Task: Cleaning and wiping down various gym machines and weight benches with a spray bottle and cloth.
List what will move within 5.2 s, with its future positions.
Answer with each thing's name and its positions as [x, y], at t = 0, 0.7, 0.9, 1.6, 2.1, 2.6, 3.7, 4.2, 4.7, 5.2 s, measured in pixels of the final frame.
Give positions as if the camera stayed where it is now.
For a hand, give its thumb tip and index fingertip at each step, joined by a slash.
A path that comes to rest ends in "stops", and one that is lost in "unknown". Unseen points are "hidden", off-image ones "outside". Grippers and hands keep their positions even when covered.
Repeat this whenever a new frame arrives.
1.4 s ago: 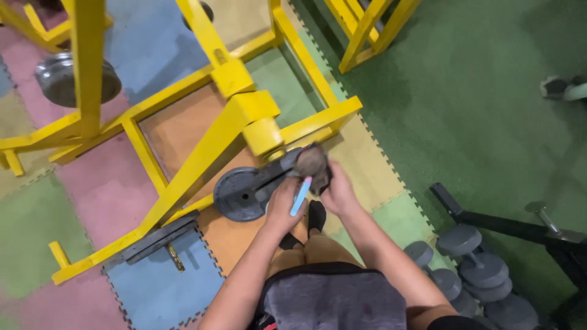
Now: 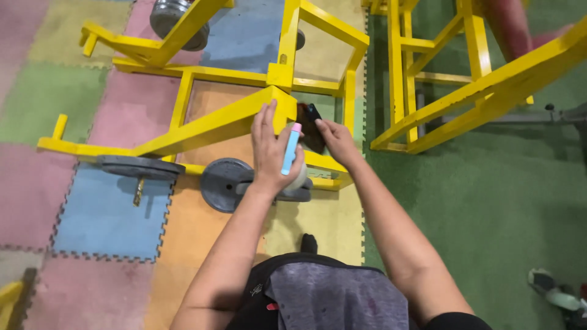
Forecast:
spray bottle with blue and pink trigger: [293, 161] [288, 162] [286, 160] [297, 154] [346, 123] [327, 104] [306, 83] [308, 85] [335, 121] [348, 174]
dark cleaning cloth: [311, 126] [252, 68] [257, 66] [315, 106] [347, 85] [324, 59] outside [283, 13] [322, 101] [359, 148]
left hand: [297, 147]/[296, 131] [293, 150]/[290, 129] [292, 149]/[289, 132] [299, 144]/[291, 130] [351, 114]/[342, 101] [331, 97]/[320, 84] [301, 78]/[278, 62] [310, 88]/[280, 63] [345, 112]/[328, 81] [357, 172]/[350, 160]
right hand: [319, 122]/[312, 121] [257, 64]/[265, 67] [263, 64]/[265, 69] [332, 94]/[316, 92] [362, 78]/[342, 77] [333, 49]/[321, 54] outside [288, 30]/[278, 18] [331, 93]/[322, 101] [373, 148]/[361, 144]

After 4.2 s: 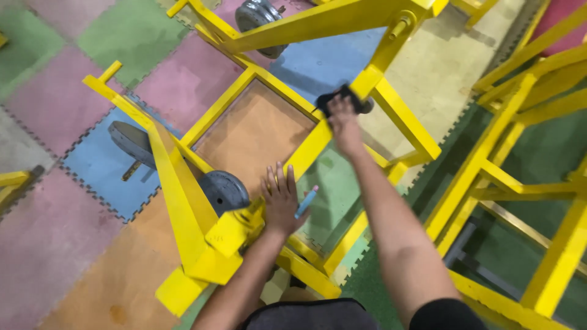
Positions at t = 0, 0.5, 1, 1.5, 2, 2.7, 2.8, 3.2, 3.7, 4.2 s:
spray bottle with blue and pink trigger: [304, 206] [299, 274] [288, 325] [281, 314] [280, 329] outside [293, 328] [302, 320] outside outside
dark cleaning cloth: [338, 100] [320, 219] [313, 313] [329, 311] [301, 266] [297, 259] [309, 266] [316, 291] [273, 302] [189, 321]
left hand: [308, 207]/[286, 167] [320, 268]/[316, 231] outside/[301, 310] [290, 314]/[286, 300] outside/[291, 308] outside/[300, 312] [298, 329]/[301, 308] [306, 323]/[304, 307] outside/[261, 317] outside
right hand: [334, 119]/[329, 103] [333, 219]/[321, 217] [325, 326]/[320, 307] [340, 309]/[335, 303] [298, 281]/[301, 260] [295, 266]/[289, 250] [310, 277]/[306, 260] [327, 299]/[319, 288] [285, 302]/[278, 298] [199, 313]/[191, 313]

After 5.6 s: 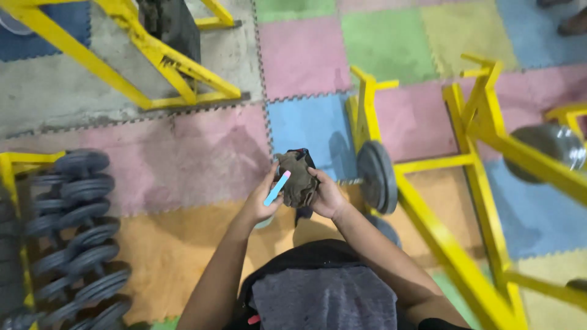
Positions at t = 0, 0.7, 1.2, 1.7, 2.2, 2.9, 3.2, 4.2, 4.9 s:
spray bottle with blue and pink trigger: [272, 196] [309, 49] outside outside outside outside outside outside outside
dark cleaning cloth: [297, 178] [336, 40] outside outside outside outside outside outside outside
left hand: [282, 197]/[276, 161] [315, 55]/[315, 14] outside outside outside outside outside outside outside
right hand: [311, 170]/[292, 168] [349, 32]/[334, 35] outside outside outside outside outside outside outside

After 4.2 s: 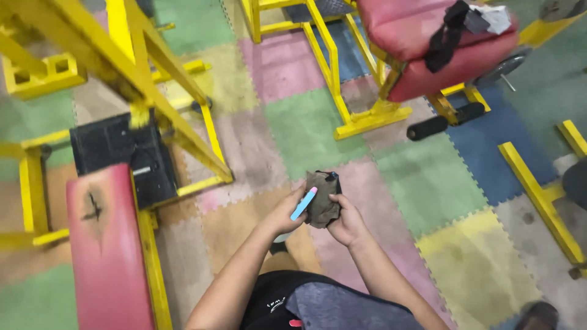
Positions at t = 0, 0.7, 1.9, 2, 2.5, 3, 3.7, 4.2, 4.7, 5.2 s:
spray bottle with blue and pink trigger: [300, 209] [264, 77] outside outside outside outside outside outside outside outside
dark cleaning cloth: [322, 198] [278, 66] outside outside outside outside outside outside outside outside
left hand: [304, 214]/[308, 181] [267, 80]/[259, 53] outside outside outside outside outside outside outside outside
right hand: [333, 198]/[321, 190] [288, 60]/[277, 63] outside outside outside outside outside outside outside outside

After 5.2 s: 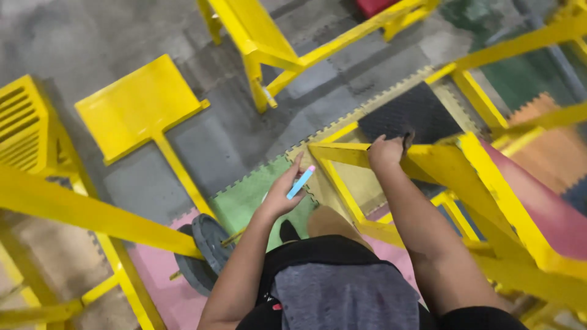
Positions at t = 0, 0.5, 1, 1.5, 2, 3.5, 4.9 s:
spray bottle with blue and pink trigger: [296, 186] [270, 138] [264, 91] [240, 49] [237, 38] [227, 11] [170, 35]
dark cleaning cloth: [402, 143] [280, 110] [279, 74] [276, 43] [269, 37] outside [262, 41]
left hand: [302, 192]/[301, 152] [276, 143]/[253, 110] [269, 94]/[245, 68] [243, 49]/[237, 46] [241, 36]/[234, 26] [232, 10]/[226, 1] [176, 36]/[179, 25]
right hand: [380, 143]/[388, 138] [289, 86]/[272, 97] [286, 72]/[274, 72] [283, 43]/[276, 43] [271, 34]/[268, 37] outside [250, 37]/[263, 36]

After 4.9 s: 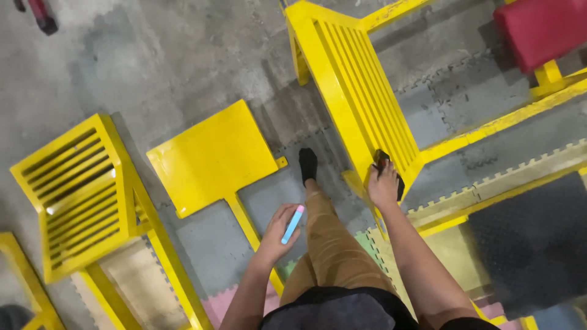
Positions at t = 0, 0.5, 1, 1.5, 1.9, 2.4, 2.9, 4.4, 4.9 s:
spray bottle with blue and pink trigger: [290, 228] [290, 120] [282, 66] outside outside outside stops
dark cleaning cloth: [387, 171] [331, 53] [379, 137] [351, 79] [351, 61] [381, 169] [356, 48] [398, 176] [354, 70]
left hand: [298, 230]/[300, 207] [296, 125]/[303, 102] [292, 64]/[298, 46] outside outside [322, 16]/outside [328, 12]/outside [329, 11]/outside [330, 10]/outside
right hand: [372, 166]/[387, 157] [316, 50]/[331, 42] [383, 135]/[384, 130] [341, 65]/[345, 68] [340, 58]/[356, 53] [380, 152]/[393, 163] [346, 48]/[360, 39] [383, 164]/[400, 164] [336, 66]/[344, 56]

